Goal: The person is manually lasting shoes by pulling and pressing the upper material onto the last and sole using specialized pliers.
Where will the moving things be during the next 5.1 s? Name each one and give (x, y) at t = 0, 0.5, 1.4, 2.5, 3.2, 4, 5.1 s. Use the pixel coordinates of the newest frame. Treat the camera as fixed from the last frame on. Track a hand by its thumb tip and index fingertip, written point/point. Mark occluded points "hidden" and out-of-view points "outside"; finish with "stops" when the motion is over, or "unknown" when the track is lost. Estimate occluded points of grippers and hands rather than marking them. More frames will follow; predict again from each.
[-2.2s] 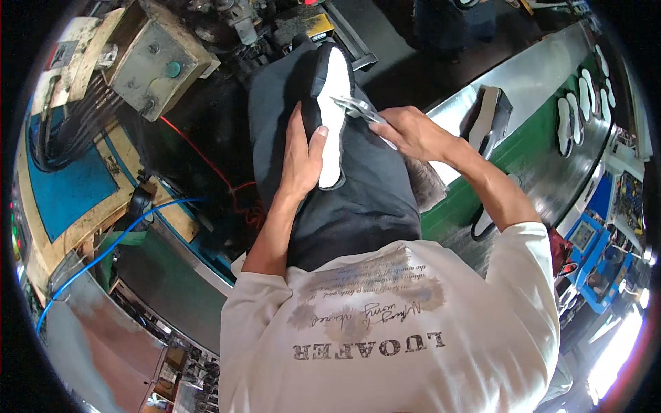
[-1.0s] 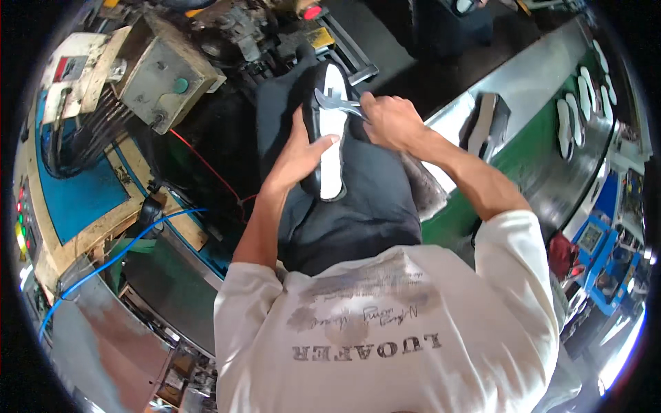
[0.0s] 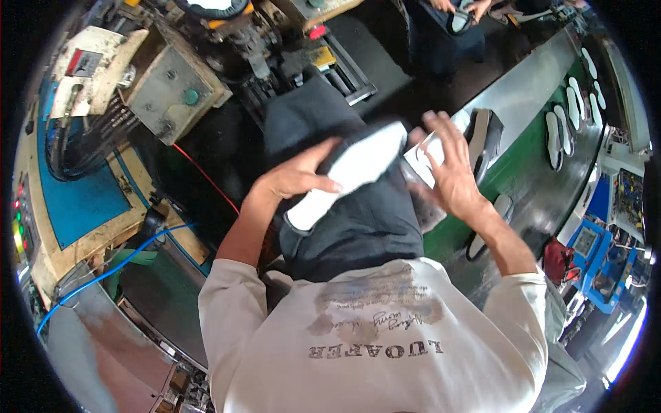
metal lasting pliers: (421, 160) (421, 160) (421, 160) (421, 160) (421, 160) (437, 172) (333, 199)
black shoe with white insole: (346, 173) (370, 148) outside hidden hidden hidden hidden
black shoe with white insole: (214, 6) (214, 6) (170, 102) (204, 100) (282, 106) (317, 163) (313, 183)
left hand: (342, 192)/(351, 148) (199, 27)/(207, 24) (108, 141)/(181, 69) (177, 102)/(217, 84) (251, 115)/(266, 83) (315, 176)/(300, 152) (332, 206)/(302, 162)
right hand: (417, 188)/(407, 146) (392, 203)/(381, 160) (213, 26)/outside outside (320, 97)/(304, 93) (434, 175)/(439, 159) (352, 202)/(365, 197)

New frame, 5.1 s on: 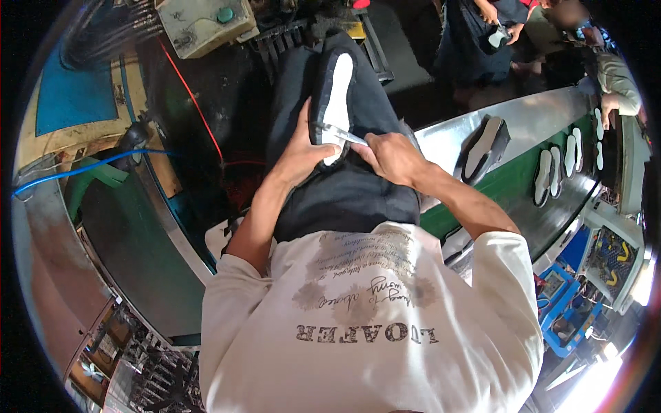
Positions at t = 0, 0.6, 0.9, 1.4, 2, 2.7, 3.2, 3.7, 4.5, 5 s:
metal lasting pliers: (346, 135) (416, 87) (431, 122) (419, 84) (413, 106) (391, 100) (398, 108) (402, 95) (411, 101) (414, 104)
black shoe with white insole: hidden hidden hidden hidden hidden outside outside (218, 105) (105, 204) (105, 204)
black shoe with white insole: (334, 108) (328, 100) (404, 93) (388, 77) (189, 152) (83, 200) (83, 200) (83, 200) hidden hidden
left hand: (337, 150)/(316, 101) (303, 84)/(310, 33) (379, 119)/(360, 73) (356, 124)/(348, 79) (208, 167)/(216, 150) (134, 166)/(141, 164) outside (205, 123)/(200, 107) (130, 175)/(131, 177) (126, 143)/(136, 146)
right hand: (360, 150)/(373, 150) (411, 110)/(397, 120) (429, 146)/(436, 134) (411, 106)/(424, 97) (404, 134)/(404, 128) (387, 127)/(390, 121) (389, 130)/(392, 127) (399, 122)/(398, 114) (401, 125)/(402, 119) (405, 130)/(408, 123)

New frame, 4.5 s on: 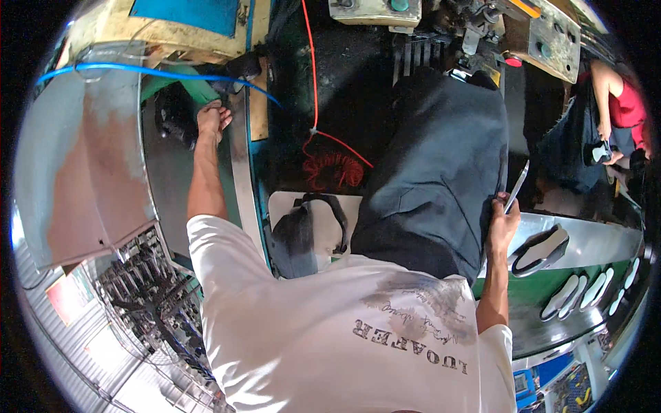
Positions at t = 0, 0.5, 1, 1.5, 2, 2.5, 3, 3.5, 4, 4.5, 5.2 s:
metal lasting pliers: (516, 188) (517, 191) (523, 186) (527, 184) (507, 196) (514, 194) (511, 192) (523, 196) (517, 181) (498, 175) (515, 172)
black shoe with white insole: hidden hidden (218, 123) (211, 184) (504, 195) (538, 202) (544, 205) (532, 204) (542, 205) (543, 205) (392, 106)
left hand: (220, 99)/(220, 101) (228, 65)/(236, 72) (214, 120)/(205, 120) (214, 184)/(204, 170) (432, 177)/(445, 116) (488, 178)/(492, 132) (482, 183)/(490, 135) (494, 159)/(483, 141) (485, 176)/(485, 145) (473, 192)/(483, 139) (375, 153)/(355, 97)
right hand: (497, 201)/(500, 195) (497, 207)/(502, 202) (505, 192)/(501, 191) (515, 189)/(507, 179) (498, 211)/(488, 212) (506, 204)/(494, 211) (501, 205)/(496, 212) (514, 210)/(510, 218) (507, 191)/(506, 197) (502, 201)/(511, 195) (498, 187)/(500, 182)

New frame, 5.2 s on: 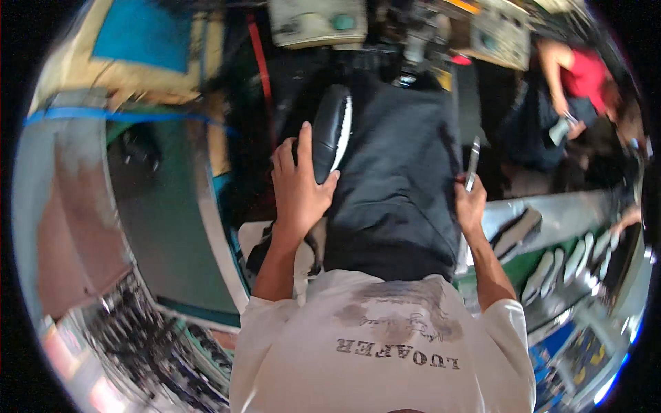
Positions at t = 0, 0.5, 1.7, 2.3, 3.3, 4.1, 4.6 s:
metal lasting pliers: (473, 165) (493, 175) (487, 226) stops
black shoe with white insole: (330, 132) (158, 140) hidden hidden hidden (182, 141) (182, 141)
black shoe with white insole: hidden hidden (431, 313) (564, 257) (511, 227) (515, 219) (528, 230)
left hand: (331, 175)/(304, 124) (173, 154)/(151, 145) (422, 128)/(430, 122) (502, 215)/(514, 198) (473, 160)/(470, 128) (459, 148)/(467, 129) (467, 169)/(485, 145)
right hand: (459, 184)/(459, 178) (479, 184)/(478, 187) (417, 310)/(432, 324) (525, 225)/(516, 210) (454, 178)/(480, 141) (467, 182)/(490, 145) (487, 205)/(495, 136)

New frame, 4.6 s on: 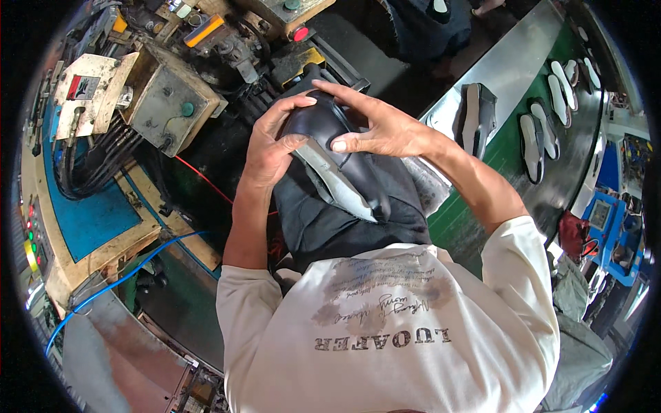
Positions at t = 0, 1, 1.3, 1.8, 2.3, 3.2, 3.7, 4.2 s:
black shoe with white insole: (337, 157) (356, 158) (355, 155) (357, 153) (349, 138) (170, 5) (169, 8) (185, 15)
left hand: (306, 139)/(310, 102) (324, 123)/(323, 106) (346, 141)/(326, 116) (353, 183)/(337, 146) (311, 100)/(306, 88) (282, 97)/(269, 89) (266, 104)/(257, 98) (267, 104)/(261, 99)
right hand: (334, 154)/(314, 85) (335, 117)/(332, 96) (348, 134)/(357, 103) (387, 171)/(382, 136) (378, 202)/(355, 176) (208, 45)/(178, 15) (194, 50)/(171, 26) (178, 1)/outside

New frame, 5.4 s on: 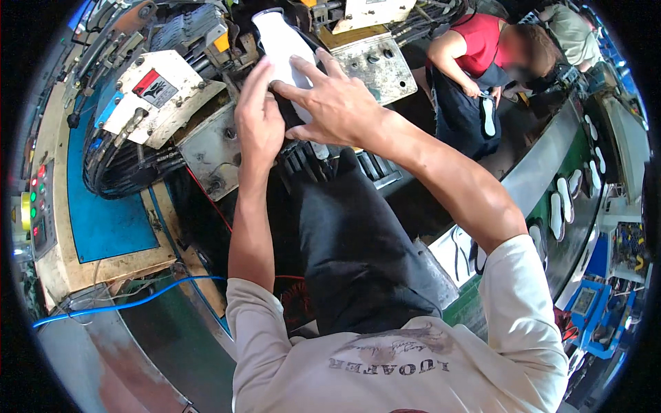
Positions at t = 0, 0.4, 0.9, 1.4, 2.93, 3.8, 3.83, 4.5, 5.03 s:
black shoe with white insole: (286, 64) (272, 41) (253, 12) (257, 10) (259, 35) stops
black shoe with white insole: (524, 255) (524, 255) (524, 255) (524, 255) (492, 250) (390, 273) (391, 273) (399, 269) (398, 262)
left hand: (263, 96)/(267, 64) (304, 152)/(304, 137) (387, 178)/(393, 166) (396, 201)/(400, 192) (489, 272)/(489, 245) (385, 249)/(385, 216) (387, 249)/(386, 217) (387, 249)/(393, 219) (396, 218)/(396, 201)
right hand: (296, 130)/(277, 83) (272, 94)/(260, 52) (248, 58)/(239, 21) (263, 65)/(256, 30) (509, 268)/(502, 254) (384, 272)/(401, 220) (383, 271)/(400, 220) (412, 272)/(416, 208) (398, 239)/(404, 199)

